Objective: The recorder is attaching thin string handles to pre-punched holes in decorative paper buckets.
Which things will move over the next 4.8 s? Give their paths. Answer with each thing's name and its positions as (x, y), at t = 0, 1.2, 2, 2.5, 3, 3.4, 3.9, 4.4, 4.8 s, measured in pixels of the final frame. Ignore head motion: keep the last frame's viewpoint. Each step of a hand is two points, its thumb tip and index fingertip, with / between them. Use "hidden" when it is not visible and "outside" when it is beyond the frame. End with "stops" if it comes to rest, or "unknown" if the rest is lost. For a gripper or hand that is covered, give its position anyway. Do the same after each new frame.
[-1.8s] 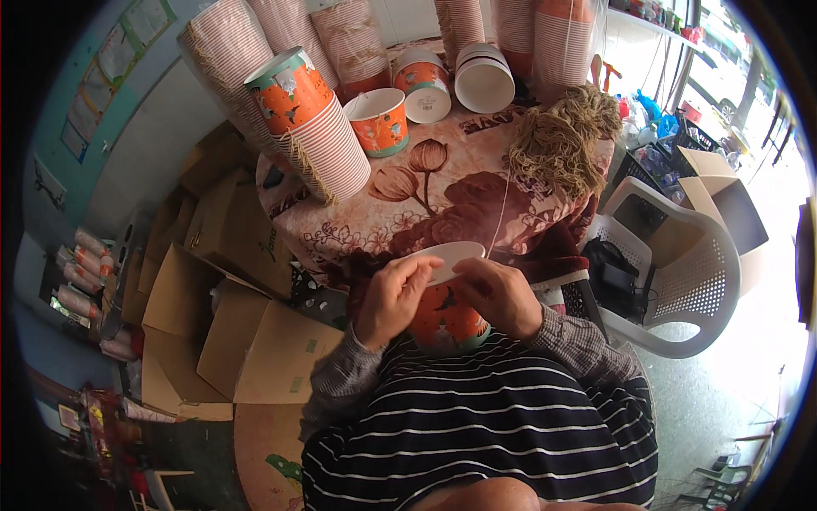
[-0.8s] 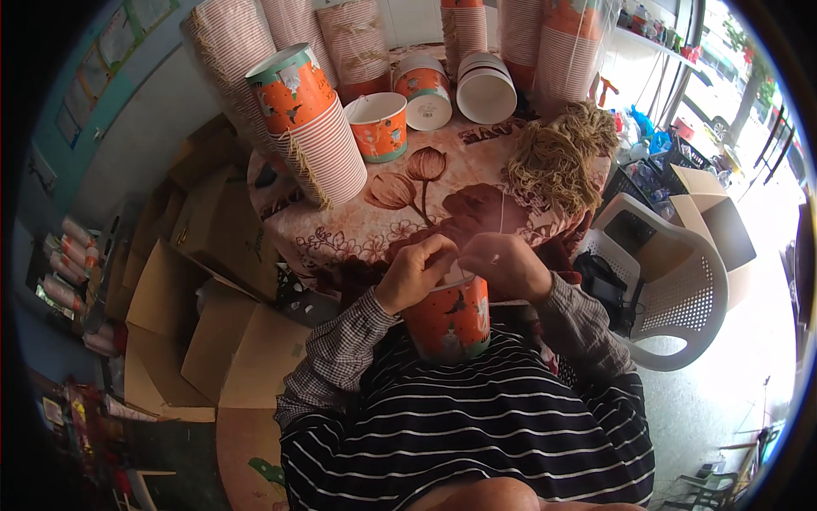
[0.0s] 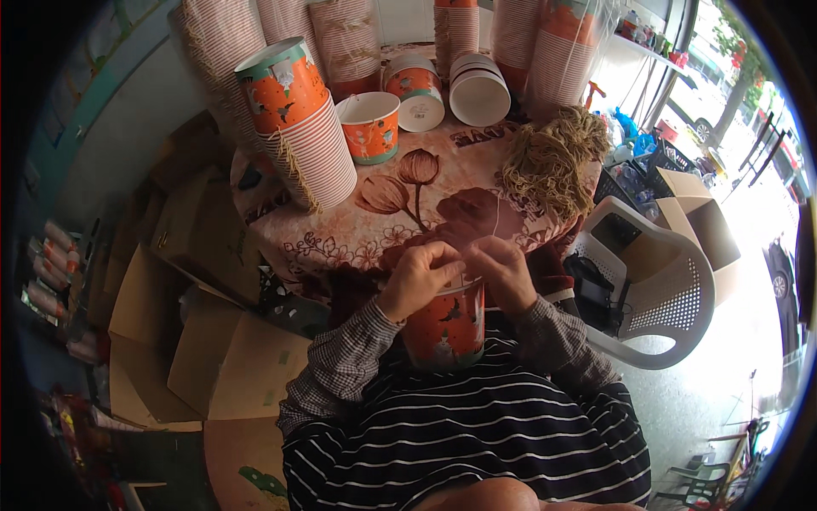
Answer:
thin string handle: (494, 230) (485, 247) (494, 238) (500, 245) (501, 246) (500, 246) (501, 246) (475, 266) (472, 269)
left hand: (464, 262)/(462, 261) (467, 264)/(471, 266) (474, 267)/(474, 250) (471, 265)/(468, 253) (473, 266)/(471, 263) (473, 264)/(470, 263) (467, 264)/(469, 267) (459, 251)/(468, 259) (462, 252)/(469, 255)
right hand: (474, 251)/(468, 252) (489, 255)/(490, 252) (473, 259)/(475, 257) (480, 272)/(481, 266) (482, 272)/(484, 266) (482, 271)/(483, 264) (481, 269)/(480, 265) (476, 266)/(476, 254) (478, 259)/(477, 253)

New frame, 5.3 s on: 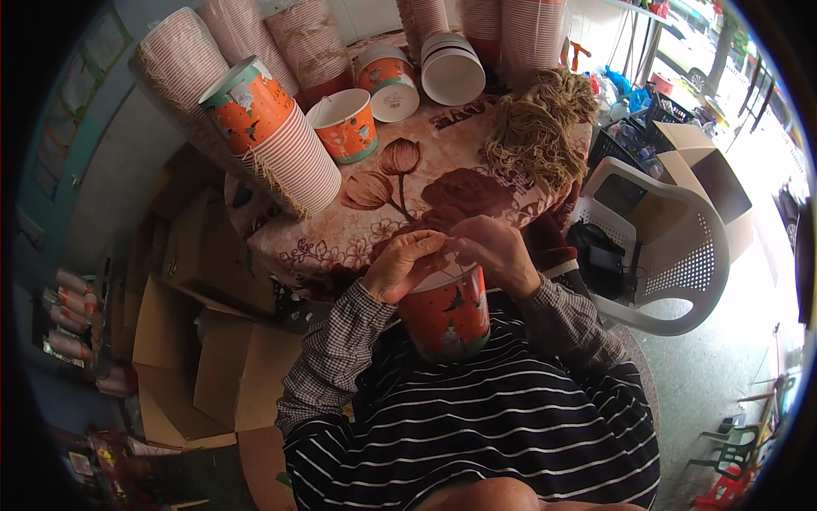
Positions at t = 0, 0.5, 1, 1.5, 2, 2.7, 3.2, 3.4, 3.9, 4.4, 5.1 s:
orange paper bucket: (444, 309) (443, 309) (443, 308) (445, 309) (445, 310) (442, 308) (483, 289) (456, 310) (438, 304) stops
thin string handle: (456, 257) (457, 256) (458, 257) (464, 261) (462, 258) (464, 250) (480, 251) (461, 250) (448, 253) (449, 257) (422, 252)
left hand: (439, 231)/(452, 238) (442, 242)/(450, 239) (449, 250)/(454, 246) (458, 258)/(459, 259) (461, 253)/(464, 250) (464, 253)/(463, 249) (469, 299)/(480, 285) (432, 295)/(443, 282) (430, 278)/(434, 260) (449, 251)/(456, 248) (426, 262)/(420, 263)
right hand: (461, 242)/(456, 238) (462, 240)/(457, 236) (468, 236)/(463, 238) (473, 234)/(470, 237) (465, 236)/(462, 232) (476, 235)/(467, 215) (490, 210)/(481, 203) (479, 214)/(470, 209) (459, 235)/(445, 228) (458, 227)/(450, 222) (429, 242)/(417, 224)

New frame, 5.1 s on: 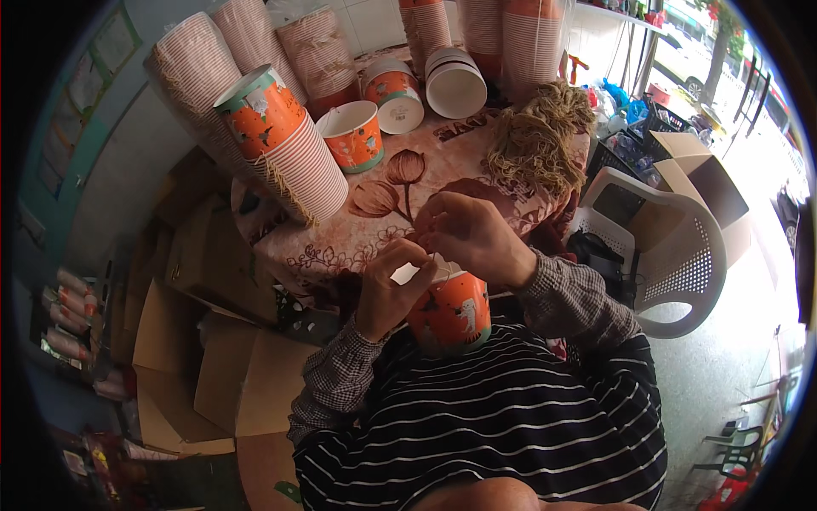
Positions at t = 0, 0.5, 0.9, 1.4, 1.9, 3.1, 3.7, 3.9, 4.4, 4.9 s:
orange paper bucket: (448, 304) (449, 304) (454, 301) (455, 301) (455, 301) (448, 309) (445, 321) (443, 319) (437, 313) (438, 315)
thin string handle: (430, 253) (456, 222) (461, 215) (473, 214) (489, 224) (450, 246) (438, 286) (434, 297) stops
left hand: (433, 263)/(427, 264) (438, 279)/(432, 278) (440, 287)/(440, 278) (435, 286)/(433, 285) (441, 290)/(439, 281) (459, 257)/(455, 237) (443, 297)/(441, 290) (435, 303)/(434, 297) (415, 298)/(428, 311) (434, 302)/(428, 303)
right hand: (437, 242)/(425, 225) (472, 170)/(461, 150) (475, 172)/(464, 161) (492, 174)/(485, 162) (538, 143)/(528, 135) (450, 203)/(438, 199) (452, 279)/(436, 274) (443, 296)/(435, 294) (449, 299)/(449, 297) (448, 307)/(448, 300)

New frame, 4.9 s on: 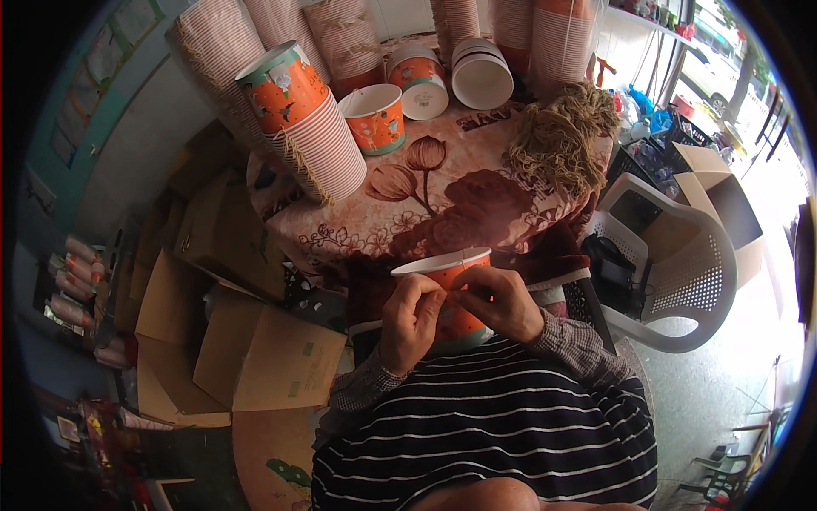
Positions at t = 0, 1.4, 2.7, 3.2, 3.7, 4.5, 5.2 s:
thin string handle: (448, 291) (479, 212) (464, 267) (462, 266) (451, 251) (457, 282) (456, 281)
left hand: (446, 291)/(439, 292) (420, 267)/(422, 264) (449, 276)/(463, 274) (451, 281)/(462, 268) (440, 268)/(445, 255) (439, 270)/(442, 255) (445, 271)/(445, 261)
right hand: (458, 298)/(460, 290) (554, 154)/(546, 151) (465, 244)/(464, 240) (463, 244)/(461, 238) (464, 245)/(463, 240) (468, 298)/(467, 290) (471, 293)/(472, 284)

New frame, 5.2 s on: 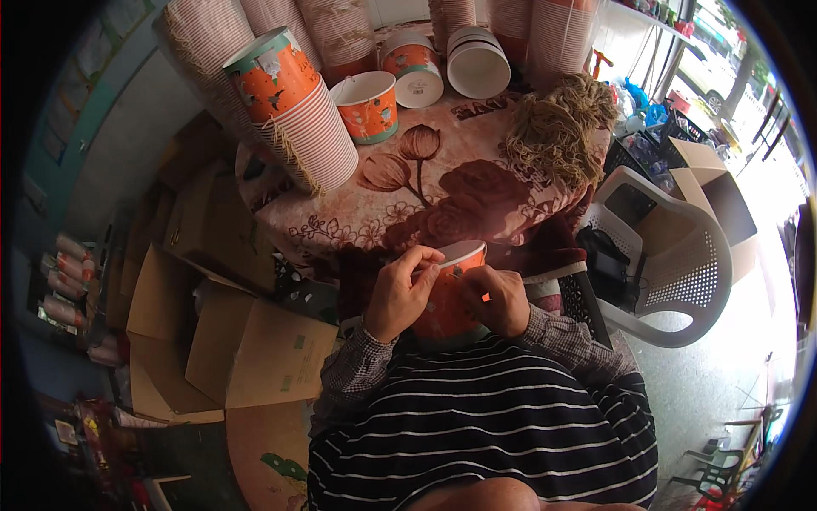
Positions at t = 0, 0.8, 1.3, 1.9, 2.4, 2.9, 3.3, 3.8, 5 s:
thin string handle: (452, 275) (464, 265) (441, 250) (435, 241) (444, 235) (442, 242) (447, 236) (441, 243) (440, 240)
left hand: (441, 265)/(441, 255) (440, 269)/(444, 260) (433, 257)/(429, 253) (421, 238)/(415, 229) (442, 249)/(430, 231) (445, 249)/(440, 238) (440, 252)/(444, 250) (436, 248)/(441, 251) (436, 243)/(433, 234)
right hand: (468, 287)/(469, 279) (481, 262)/(481, 249) (436, 246)/(432, 237) (436, 242)/(430, 242) (443, 227)/(434, 226) (440, 228)/(449, 234) (445, 227)/(443, 234) (452, 245)/(445, 238) (456, 248)/(447, 241)

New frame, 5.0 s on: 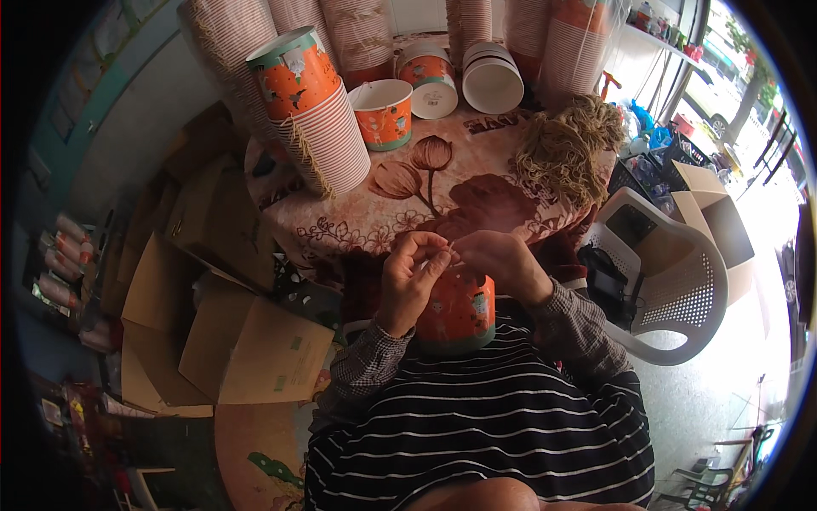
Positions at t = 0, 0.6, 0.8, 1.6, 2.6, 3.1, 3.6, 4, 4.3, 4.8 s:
left hand: (448, 251)/(445, 242) (447, 256)/(445, 249) (444, 258)/(443, 250) (443, 260)/(440, 252) (436, 258)/(445, 261) (442, 263)/(445, 259) (436, 258)/(439, 256) (436, 261)/(438, 258) (436, 266)/(436, 262) (438, 271)/(437, 267)
right hand: (467, 257)/(458, 251) (461, 261)/(458, 253) (462, 260)/(463, 254) (459, 266)/(461, 255) (454, 269)/(454, 255) (462, 251)/(456, 246) (454, 249)/(448, 248) (462, 251)/(459, 246) (464, 249)/(462, 245) (469, 237)/(467, 237)

